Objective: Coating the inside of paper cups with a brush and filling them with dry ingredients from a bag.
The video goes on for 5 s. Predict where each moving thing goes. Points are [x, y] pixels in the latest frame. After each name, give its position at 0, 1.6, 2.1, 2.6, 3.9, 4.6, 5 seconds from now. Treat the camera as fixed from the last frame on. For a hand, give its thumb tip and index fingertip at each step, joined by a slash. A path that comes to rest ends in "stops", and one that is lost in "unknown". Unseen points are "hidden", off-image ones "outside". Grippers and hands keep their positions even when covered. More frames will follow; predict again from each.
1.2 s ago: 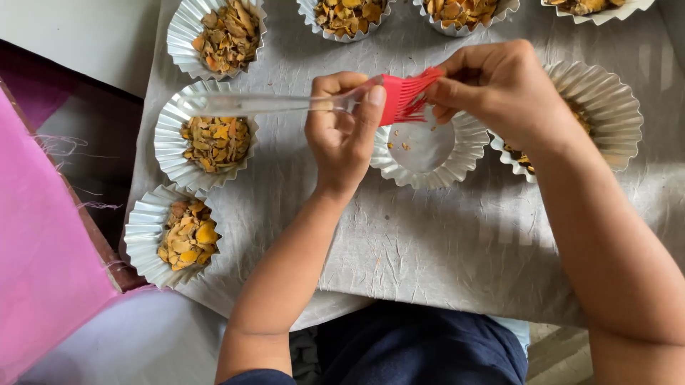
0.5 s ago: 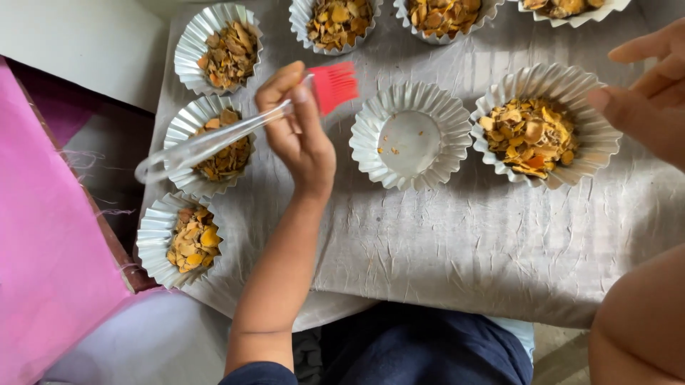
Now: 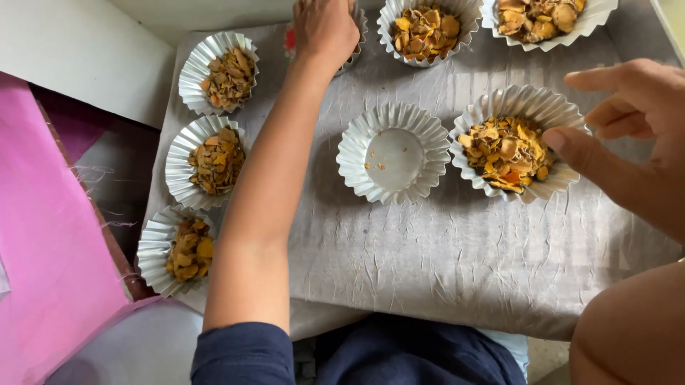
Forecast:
red silicone brush with clear handle: [293, 37] [348, 25] stops
clear plastic bag: hidden hidden hidden [628, 95] [462, 182] [537, 147] [509, 149]
fluted foil cup of dried slices: [517, 144] [400, 139] [408, 135] stops
dried yellow-brown slices: [506, 153] [506, 153] [506, 153] [506, 153] [506, 153] [506, 153] [429, 147]
left hand: [334, 24]/[349, 12] [351, 141]/[345, 101] [361, 140]/[359, 115] [401, 144]/[379, 91] [438, 216]/[448, 210] [395, 176]/[432, 118] [402, 166]/[425, 131]
right hand: [549, 137]/[568, 79] [611, 206]/[590, 182] unknown

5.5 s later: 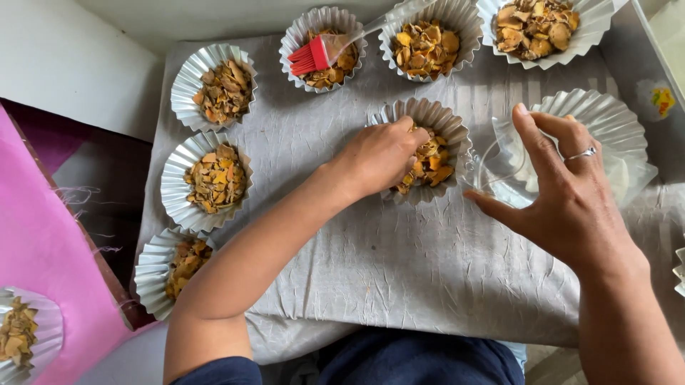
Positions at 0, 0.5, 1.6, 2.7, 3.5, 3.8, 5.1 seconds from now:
clear plastic bag: [519, 160] [483, 126] [579, 146] hidden [455, 155] [461, 146] [484, 149]
fluted foil cup of dried slices: [173, 272] [173, 272] [181, 272] [292, 165] stops
fluted foil cup of dried slices: [214, 88] [214, 88] [214, 88] [214, 92] [232, 65] [232, 65] [253, 67]
fluted foil cup of dried slices: [207, 182] [207, 182] [207, 182] [207, 182] [209, 181] [148, 121] [160, 80]
dried yellow-brown slices: [426, 158] [439, 107] [409, 155] stops
left hand: [400, 157]/[409, 156] [440, 121]/[447, 100] [229, 300]/[213, 306] [172, 113]/[157, 91] [175, 182]/[180, 181] [135, 151]/[110, 160] [267, 112]/[274, 96]
right hand: [474, 201]/[516, 113] [441, 173]/[482, 70] [622, 177]/[538, 195] unknown

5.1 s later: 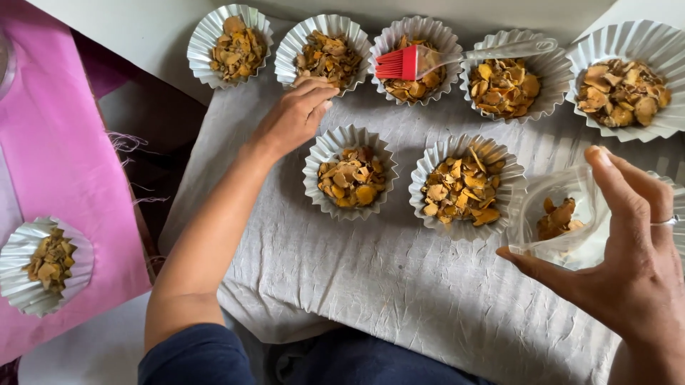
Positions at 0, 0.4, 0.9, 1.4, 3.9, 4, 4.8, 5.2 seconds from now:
clear plastic bag: [559, 217] [565, 217] [653, 245] outside [674, 312] [661, 315] [605, 226] [562, 163]
fluted foil cup of dried slices: [467, 187] [467, 187] [467, 187] [473, 174] [481, 177] stops
fluted foil cup of dried slices: [350, 172] [350, 172] [351, 142] [356, 148] stops
fluted foil cup of dried slices: hidden hidden hidden hidden [229, 214] [227, 211] [257, 150] [257, 150]
left hand: [327, 106]/[338, 91] [313, 135]/[299, 114] [314, 136]/[298, 111] [433, 223]/[432, 198] [257, 288]/[228, 265] [272, 263]/[243, 215] [404, 208]/[413, 184] [465, 199]/[475, 166]

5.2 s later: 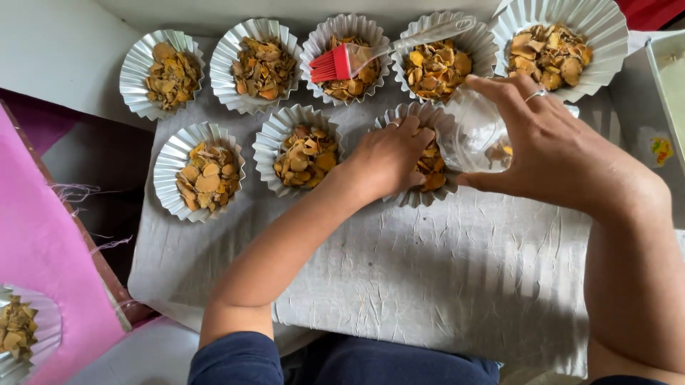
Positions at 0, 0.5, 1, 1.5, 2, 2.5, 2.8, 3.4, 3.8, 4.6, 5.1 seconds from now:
clear plastic bag: [482, 134] [462, 126] [453, 135] [472, 127] [487, 128] [477, 140] [457, 150] [462, 163] [506, 125] [494, 143] [487, 148]
dried yellow-brown slices: [428, 166] [421, 167] [418, 123] [424, 168] [424, 168] [422, 162] [419, 148] [424, 160] [424, 160] [424, 160] [428, 156]
left hand: [415, 181]/[418, 148] [416, 153]/[420, 150] [429, 147]/[404, 150] [422, 131]/[423, 110] [386, 168]/[410, 156] [391, 164]/[417, 150] [423, 170]/[434, 135] [430, 171]/[468, 121] [395, 155]/[413, 129] [411, 173]/[413, 154] [417, 170]/[418, 149]
right hand: [461, 186]/[467, 85] [453, 178]/[455, 79] [435, 183]/[445, 89] [458, 191]/[480, 72] [474, 184]/[495, 76] [463, 193]/[471, 98] [442, 198]/[445, 110] [450, 197]/[443, 118] [487, 183]/[518, 68] [481, 194]/[499, 91] [477, 197]/[486, 106]

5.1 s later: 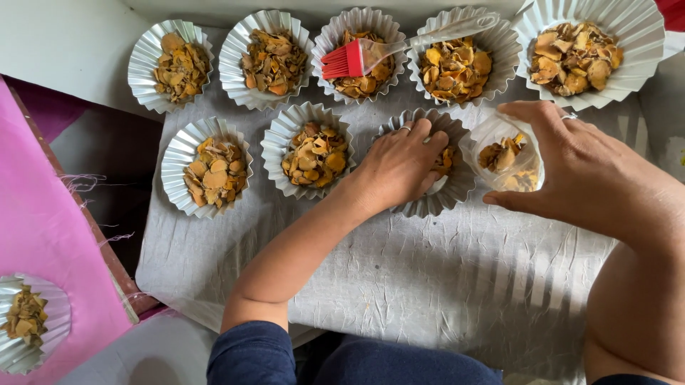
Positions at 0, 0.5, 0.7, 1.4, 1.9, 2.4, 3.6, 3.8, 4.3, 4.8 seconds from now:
clear plastic bag: [505, 155] [503, 154] [504, 152] [473, 152] [470, 159] [511, 137] [479, 60] [480, 59] [479, 60] [477, 77]
dried yellow-brown slices: [442, 160] [445, 166] [442, 165] [445, 147] [451, 157] [432, 171] stops
left hand: [429, 173]/[431, 151] [432, 180]/[434, 161] [428, 180]/[431, 162] [445, 161]/[444, 143] [450, 160]/[444, 150] [480, 201]/[484, 151] [435, 129]/[445, 89] [433, 135]/[439, 93] [432, 139]/[436, 96] [429, 142]/[430, 100]
right hand: [492, 206]/[507, 110] [489, 205]/[502, 113] [489, 203]/[503, 113] [458, 200]/[470, 113] [455, 208]/[463, 117] [489, 203]/[526, 86] [526, 83]/[543, 32] [538, 70]/[545, 32] [543, 66]/[552, 58] [559, 75]/[537, 79]

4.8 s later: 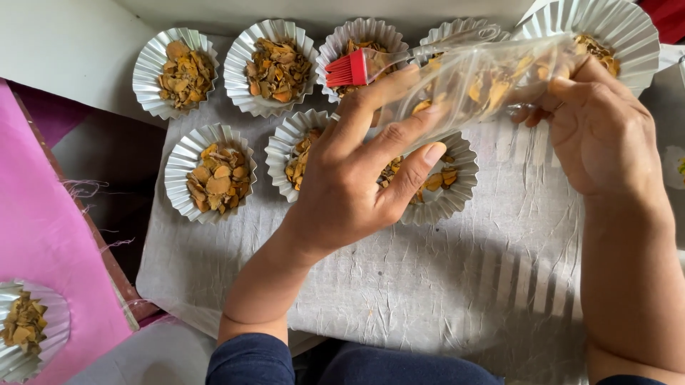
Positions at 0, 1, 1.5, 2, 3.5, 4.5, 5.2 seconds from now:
clear plastic bag: [482, 86] [494, 84] [486, 146] [584, 121] [480, 155] [535, 144] [528, 149]
dried yellow-brown slices: [433, 179] [433, 179] [433, 179] [433, 179] [445, 153] [452, 170] [428, 175]
left hand: [437, 149]/[438, 109] [432, 157]/[453, 113] [488, 215]/[472, 150] [390, 182]/[412, 162] [448, 165]/[451, 141] [439, 153]/[457, 135] [397, 182]/[418, 164]
right hand: [560, 84]/[539, 88] [604, 86]/[626, 61] [455, 200]/[514, 94] [548, 159]/[609, 62] [467, 200]/[470, 108] [510, 199]/[549, 93] [507, 197]/[540, 95]

